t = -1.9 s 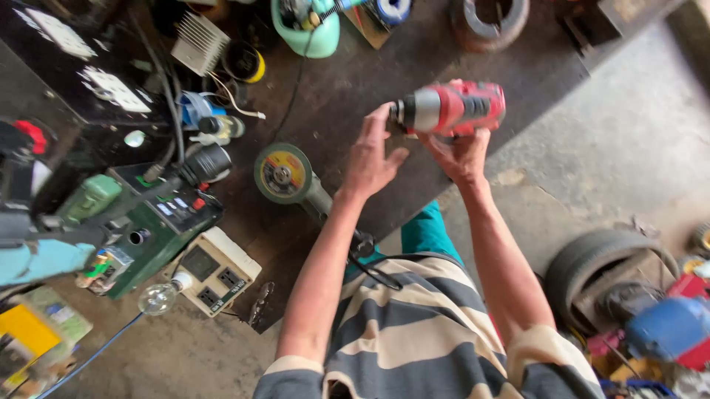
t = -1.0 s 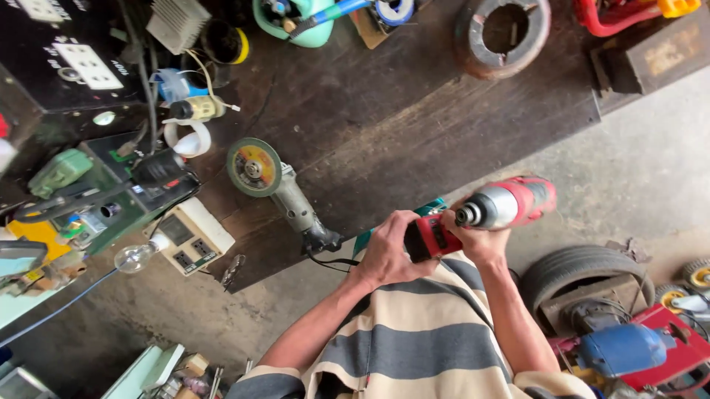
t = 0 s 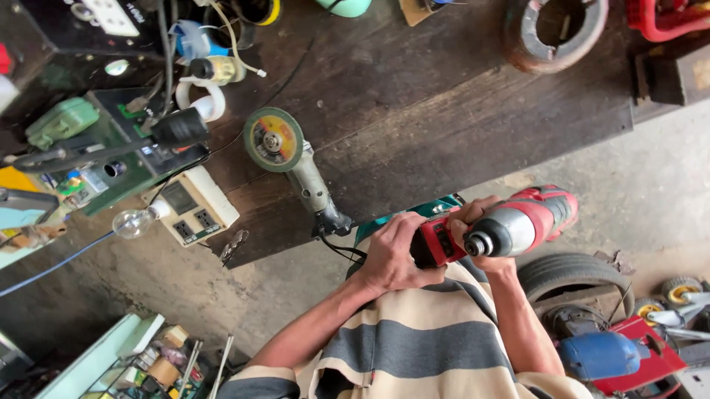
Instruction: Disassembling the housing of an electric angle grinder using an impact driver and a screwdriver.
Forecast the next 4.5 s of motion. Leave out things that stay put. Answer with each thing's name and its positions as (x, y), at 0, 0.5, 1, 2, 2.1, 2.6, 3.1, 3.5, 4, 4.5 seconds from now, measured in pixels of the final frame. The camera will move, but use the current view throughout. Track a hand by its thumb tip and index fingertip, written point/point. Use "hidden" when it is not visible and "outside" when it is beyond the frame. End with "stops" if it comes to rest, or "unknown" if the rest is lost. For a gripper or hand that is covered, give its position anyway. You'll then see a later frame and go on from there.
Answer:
red impact driver: (513, 226) (489, 231) (465, 208) (471, 217) (474, 219) (486, 220) (550, 150) (505, 120) (506, 108) (507, 125)
black battery pack: (423, 247) (423, 240) (444, 161) (445, 159) (446, 161) (443, 176) stops
left hand: (449, 260)/(427, 222) (436, 255)/(422, 214) (440, 179)/(433, 159) (444, 194)/(437, 159) (445, 197)/(437, 161) (454, 204)/(437, 167) (440, 205)/(421, 163) (312, 236)/(311, 234) (327, 181)/(310, 172) (333, 177)/(312, 174)
right hand: (448, 225)/(465, 232) (439, 231)/(449, 231) (432, 197)/(444, 196) (452, 168)/(464, 189) (453, 171)/(465, 191) (471, 170)/(482, 189) (535, 180)/(533, 169) (497, 141)/(524, 135) (519, 126)/(532, 120) (492, 171)/(514, 143)

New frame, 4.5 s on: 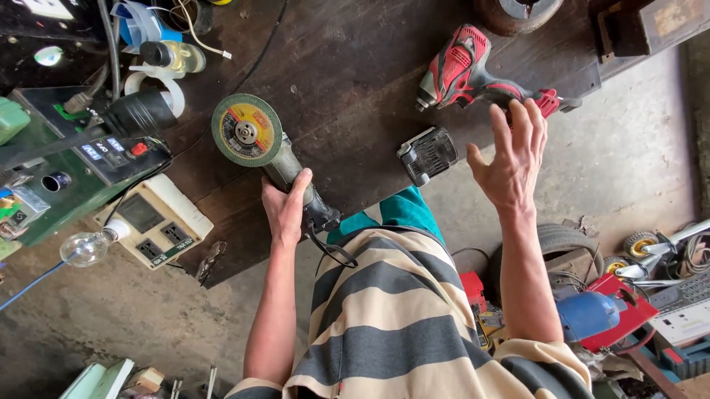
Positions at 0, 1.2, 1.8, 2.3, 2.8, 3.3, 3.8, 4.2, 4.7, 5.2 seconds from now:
black battery pack: (427, 155) (380, 248) (370, 306) (361, 304) (359, 322) (356, 295) (358, 274) (363, 221) (376, 231) (342, 330)
grey angle grinder: (278, 164) (254, 191) (238, 241) (228, 253) (238, 235) (244, 233) (241, 239) (241, 237) (249, 218) (384, 241)
left hand: (312, 167)/(287, 168) (283, 202)/(277, 179) (222, 252)/(232, 210) (243, 260)/(237, 217) (235, 238)/(240, 205) (247, 234)/(253, 207) (244, 242)/(251, 210) (260, 230)/(242, 199) (279, 217)/(277, 189) (378, 268)/(375, 230)
right hand: (473, 143)/(494, 108) (369, 274)/(394, 219) (352, 330)/(377, 276) (342, 320)/(388, 266) (335, 344)/(387, 291) (336, 312)/(382, 267) (334, 297)/(383, 252) (411, 343)/(453, 265) (417, 274)/(439, 196) (380, 254)/(359, 240)

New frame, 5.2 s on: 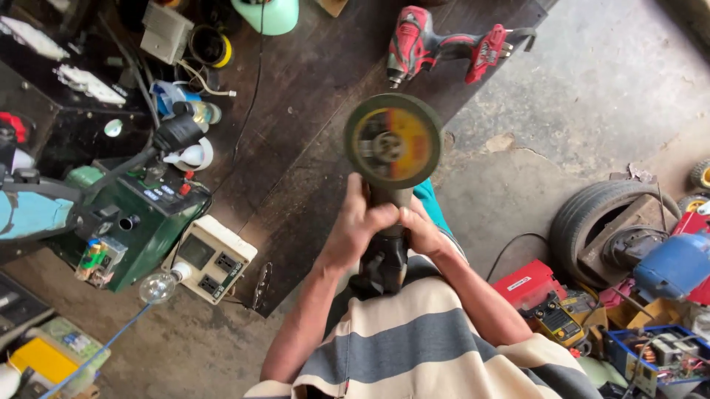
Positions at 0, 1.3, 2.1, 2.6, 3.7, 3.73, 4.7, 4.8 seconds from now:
black battery pack: (379, 277) (516, 308) (544, 312) (529, 309) (507, 314) (507, 314) (501, 221) (504, 217)
grey angle grinder: (390, 183) (515, 211) (543, 222) (526, 217) (492, 221) (491, 220) (416, 182) (418, 182)
left hand: (393, 208)/(383, 182) (527, 205)/(536, 212) (546, 211)/(560, 213) (531, 210)/(536, 209) (472, 211)/(493, 207) (472, 211)/(494, 207) (446, 179)/(432, 166) (447, 183)/(425, 166)
right hand: (394, 203)/(375, 201) (495, 282)/(479, 257) (526, 284)/(508, 259) (510, 274)/(493, 253) (501, 279)/(483, 260) (499, 279)/(482, 260) (477, 238)/(491, 193) (472, 224)/(476, 193)

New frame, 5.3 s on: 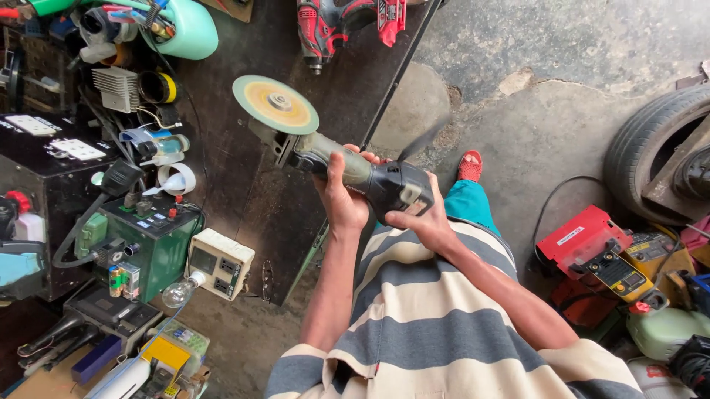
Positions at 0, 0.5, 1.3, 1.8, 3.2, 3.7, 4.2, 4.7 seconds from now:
black battery pack: (412, 194) (391, 205) (368, 214) (342, 200) (363, 240) (369, 248) (398, 244) (335, 130)
grey angle grinder: (319, 152) (302, 152) (306, 167) (290, 183) (320, 196) (320, 207) (284, 207) (269, 182)
left hand: (340, 153)/(351, 145) (326, 155)/(317, 138) (288, 178)/(311, 155) (310, 192)/(310, 178) (348, 213)/(344, 212) (359, 227)/(349, 221) (316, 224)/(301, 196) (280, 200)/(289, 180)
right hand: (387, 216)/(410, 168) (369, 228)/(396, 173) (364, 236)/(377, 195) (360, 212)/(352, 174) (367, 264)/(378, 228) (364, 272)/(378, 235) (400, 263)/(425, 230) (338, 155)/(361, 111)

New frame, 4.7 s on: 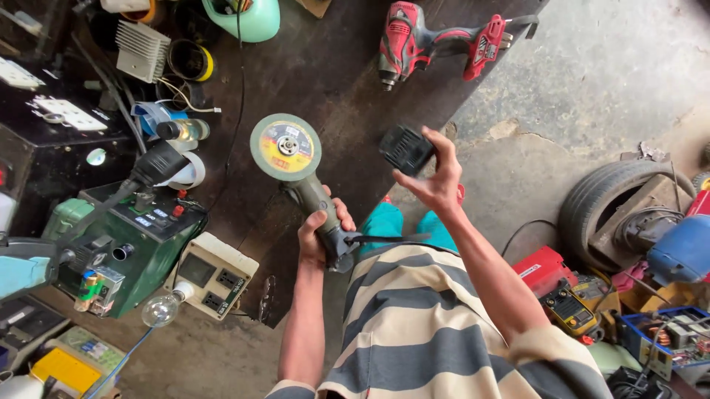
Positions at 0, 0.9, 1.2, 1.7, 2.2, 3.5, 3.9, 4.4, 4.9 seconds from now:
black battery pack: (406, 150) (359, 105) stops
grey angle grinder: (307, 191) (327, 165) (324, 166) (314, 154) stops
left hand: (322, 213)/(329, 192) (363, 169)/(361, 172) (354, 171)/(341, 173) (421, 193)/(402, 177) (397, 204)/(412, 196) (377, 189)/(348, 182) (379, 195)/(339, 191) (380, 208)/(349, 193) (328, 209)/(325, 195)
right hand: (392, 174)/(428, 135) (423, 179)/(427, 163) (496, 96)/(499, 85) outside outside outside outside unknown

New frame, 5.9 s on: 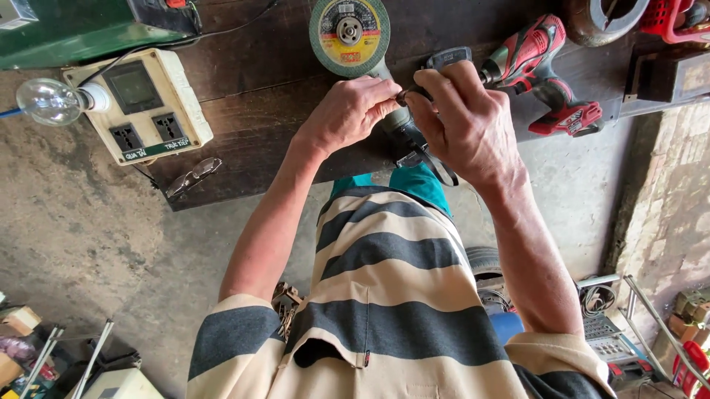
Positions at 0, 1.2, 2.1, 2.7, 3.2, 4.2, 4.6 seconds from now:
dark-handled screwdriver: (410, 95) hidden (396, 103) (398, 100) (424, 104) (412, 99) (407, 96)
left hand: (397, 102)/(398, 93) (387, 115)/(402, 96) (390, 101)/(387, 106) (384, 106)/(389, 99) (392, 113)/(409, 89) (388, 103)/(398, 92) (398, 103)/(398, 101)
right hand: (408, 96)/(417, 78) (372, 113)/(396, 104) (371, 107)/(405, 81) (379, 101)/(399, 72) (429, 100)/(434, 93) (400, 95)/(405, 92) (376, 106)/(411, 48)

